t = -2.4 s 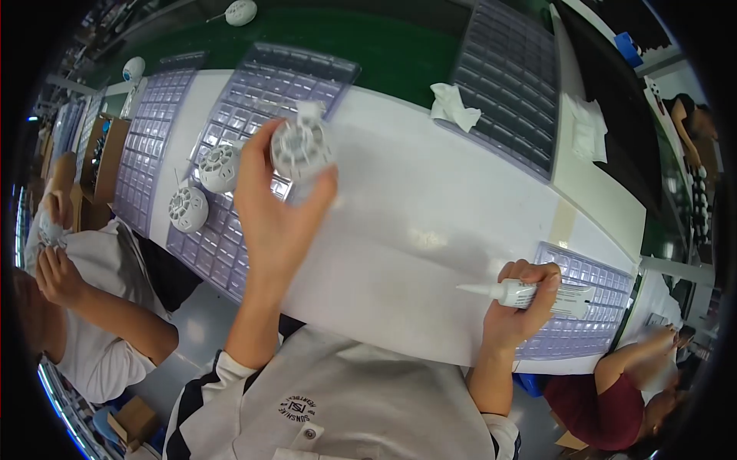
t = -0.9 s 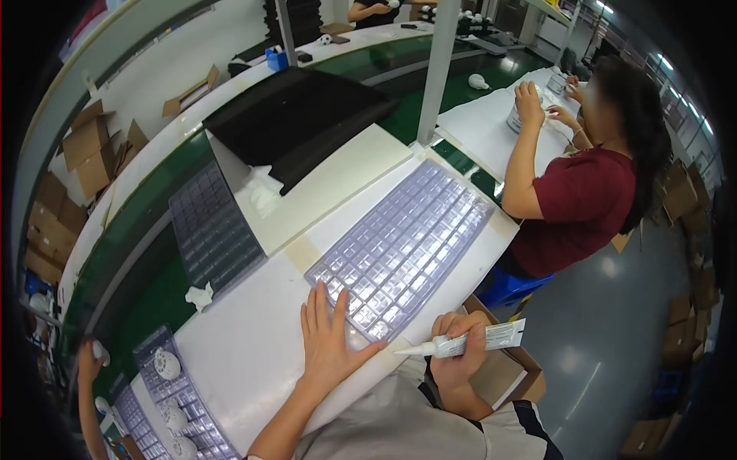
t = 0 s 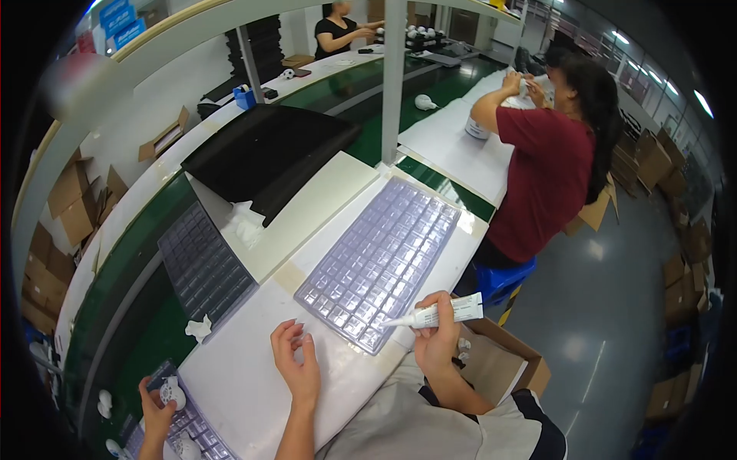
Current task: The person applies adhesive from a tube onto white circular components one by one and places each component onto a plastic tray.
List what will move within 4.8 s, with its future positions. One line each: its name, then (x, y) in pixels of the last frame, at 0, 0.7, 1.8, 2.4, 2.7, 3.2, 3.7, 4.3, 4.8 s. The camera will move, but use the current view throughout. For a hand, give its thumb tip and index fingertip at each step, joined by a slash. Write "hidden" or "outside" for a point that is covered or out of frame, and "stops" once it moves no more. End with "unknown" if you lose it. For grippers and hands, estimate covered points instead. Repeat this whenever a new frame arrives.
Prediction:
white adhesive tube: (443, 312) (390, 373) (287, 360) (288, 358) (289, 357) (289, 357) (289, 356) (372, 395) (427, 345)
left hand: (307, 336)/(303, 327) (365, 372)/(374, 346) (268, 351)/(283, 347) stops
right hand: (445, 295)/(426, 310) (379, 373)/(368, 356) (457, 359)/(416, 390) (399, 359)/(395, 358) (383, 370)/(380, 367) (397, 376)/(399, 377) (408, 382)/(408, 381) (416, 385)/(416, 372) (459, 335)/(435, 325)

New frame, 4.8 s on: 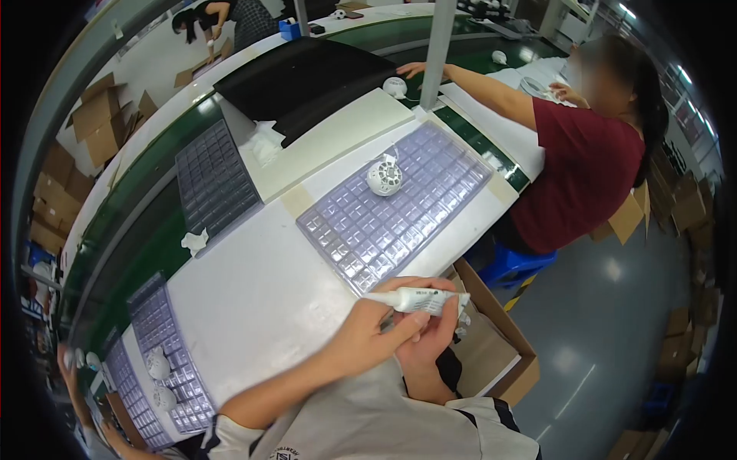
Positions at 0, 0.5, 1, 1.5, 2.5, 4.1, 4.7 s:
white adhesive tube: (421, 301) (452, 256) (485, 256) (473, 245) (248, 290) (239, 299) (243, 295)
white round component: (385, 177) (385, 177) (382, 172) (317, 204) (222, 332) (210, 328) (205, 326)
left hand: (419, 320)/(426, 299) (244, 91)/(245, 82) (393, 195)/(367, 158) (346, 224)/(316, 189) (258, 335)/(217, 319) (251, 334)/(218, 315) (250, 332)/(215, 316)
right hand: (460, 300)/(436, 282) (477, 240)/(462, 245) (508, 241)/(492, 234) (494, 229)/(474, 225) (236, 276)/(251, 289) (227, 293)/(244, 296) (233, 287)/(248, 292)

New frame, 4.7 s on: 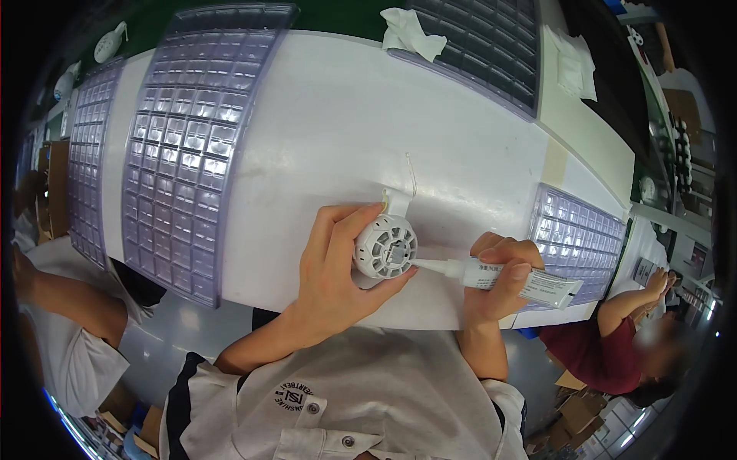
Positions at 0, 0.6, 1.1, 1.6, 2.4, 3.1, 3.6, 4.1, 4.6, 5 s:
white adhesive tube: (507, 279) (508, 276) (506, 274) (551, 291) (582, 388) (578, 392) (556, 297) (520, 270) (514, 269) (526, 275)
white round component: (386, 247) (386, 245) (387, 244) (303, 306) (299, 252) hidden hidden hidden hidden hidden
white round component: hidden (602, 233) (602, 233) (602, 233) (602, 233) (612, 242) (401, 264) (407, 270) stops
right hand: (520, 270)/(491, 254) (508, 260)/(486, 250) (511, 263)/(488, 246) (600, 282)/(562, 280) (601, 390)/(593, 387) (596, 390)/(588, 389) (568, 275)/(539, 280) (518, 250)/(500, 251) (513, 248)/(495, 249) (531, 254)/(505, 255)

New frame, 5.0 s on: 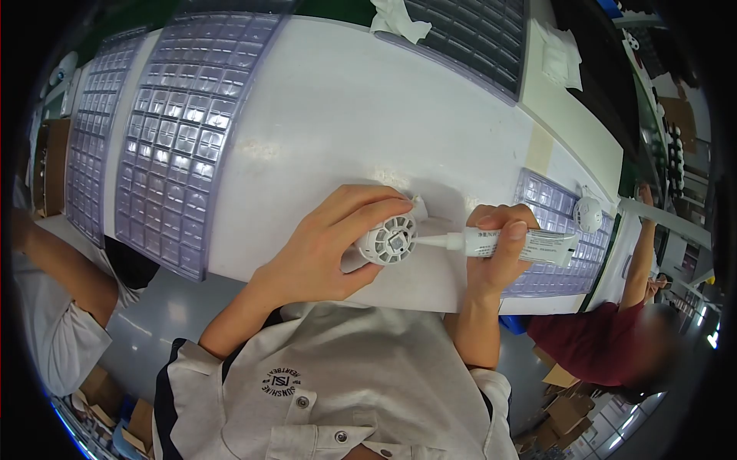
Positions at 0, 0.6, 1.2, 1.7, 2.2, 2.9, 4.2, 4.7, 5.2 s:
white adhesive tube: (507, 244) (500, 244) (510, 252) (544, 249) (575, 346) (576, 375) (509, 249) (513, 260) (511, 260)
white round component: (388, 237) (388, 231) (389, 232) (163, 116) (215, 123) (215, 123) hidden hidden hidden
white round component: (588, 214) (588, 214) (588, 214) (588, 214) (588, 214) (584, 240) hidden (405, 247) (405, 247)
left hand: (377, 253)/(406, 205) (381, 251)/(402, 199) (383, 253)/(404, 198) (202, 134)/(162, 90) (545, 254)/(568, 214) (580, 268)/(603, 234) unknown
right hand: (511, 220)/(486, 225) (497, 219)/(481, 226) (513, 233)/(490, 230) (588, 245)/(553, 240) (599, 353)/(585, 343) (596, 376)/(583, 370) (509, 219)/(493, 237) (512, 232)/(496, 246) (506, 229)/(491, 244)

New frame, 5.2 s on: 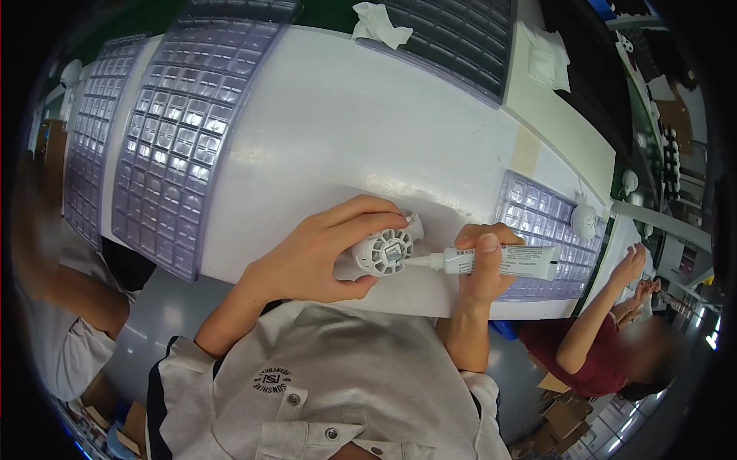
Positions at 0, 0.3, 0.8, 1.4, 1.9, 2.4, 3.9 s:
white adhesive tube: (489, 261) (492, 264) (524, 269) (572, 345) (562, 382) (576, 361) (481, 242)
white round component: (383, 249) (383, 249) (320, 215) (190, 112) (190, 112) hidden hidden
white round component: (584, 221) (584, 221) (584, 221) (584, 221) (589, 225) (496, 242) (377, 242)
right hand: (483, 230)/(470, 246) (490, 233)/(476, 248) (565, 267)/(527, 261) (605, 343)/(583, 337) (581, 386)/(571, 380) (596, 354)/(580, 349) (484, 213)/(472, 229)

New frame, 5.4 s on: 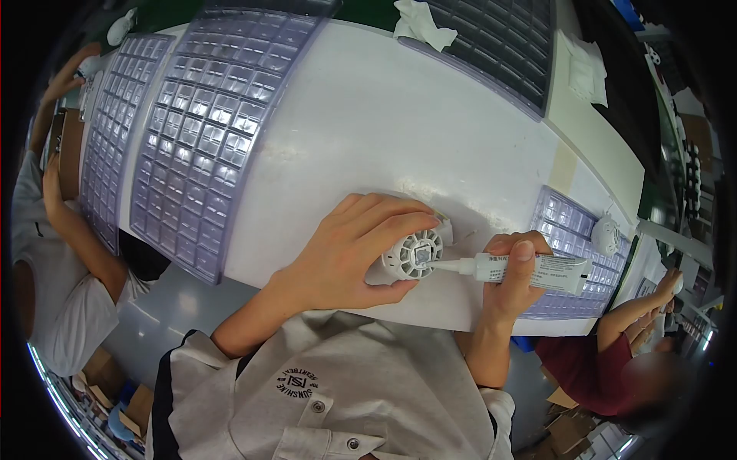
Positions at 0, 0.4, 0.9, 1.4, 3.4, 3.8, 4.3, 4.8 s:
white adhesive tube: (518, 270) (538, 284) (584, 326) (579, 387) (535, 264) (537, 276) stops
white round component: hidden (406, 253) (220, 70) (304, 85) hidden hidden hidden hidden
white round component: (606, 236) (606, 236) (606, 236) (606, 236) (425, 255) stops
right hand: (519, 241)/(500, 251) (565, 261)/(531, 262) (623, 328)/(595, 320) (597, 394)/(587, 388) (540, 236)/(519, 248) (547, 250)/(526, 259) unknown

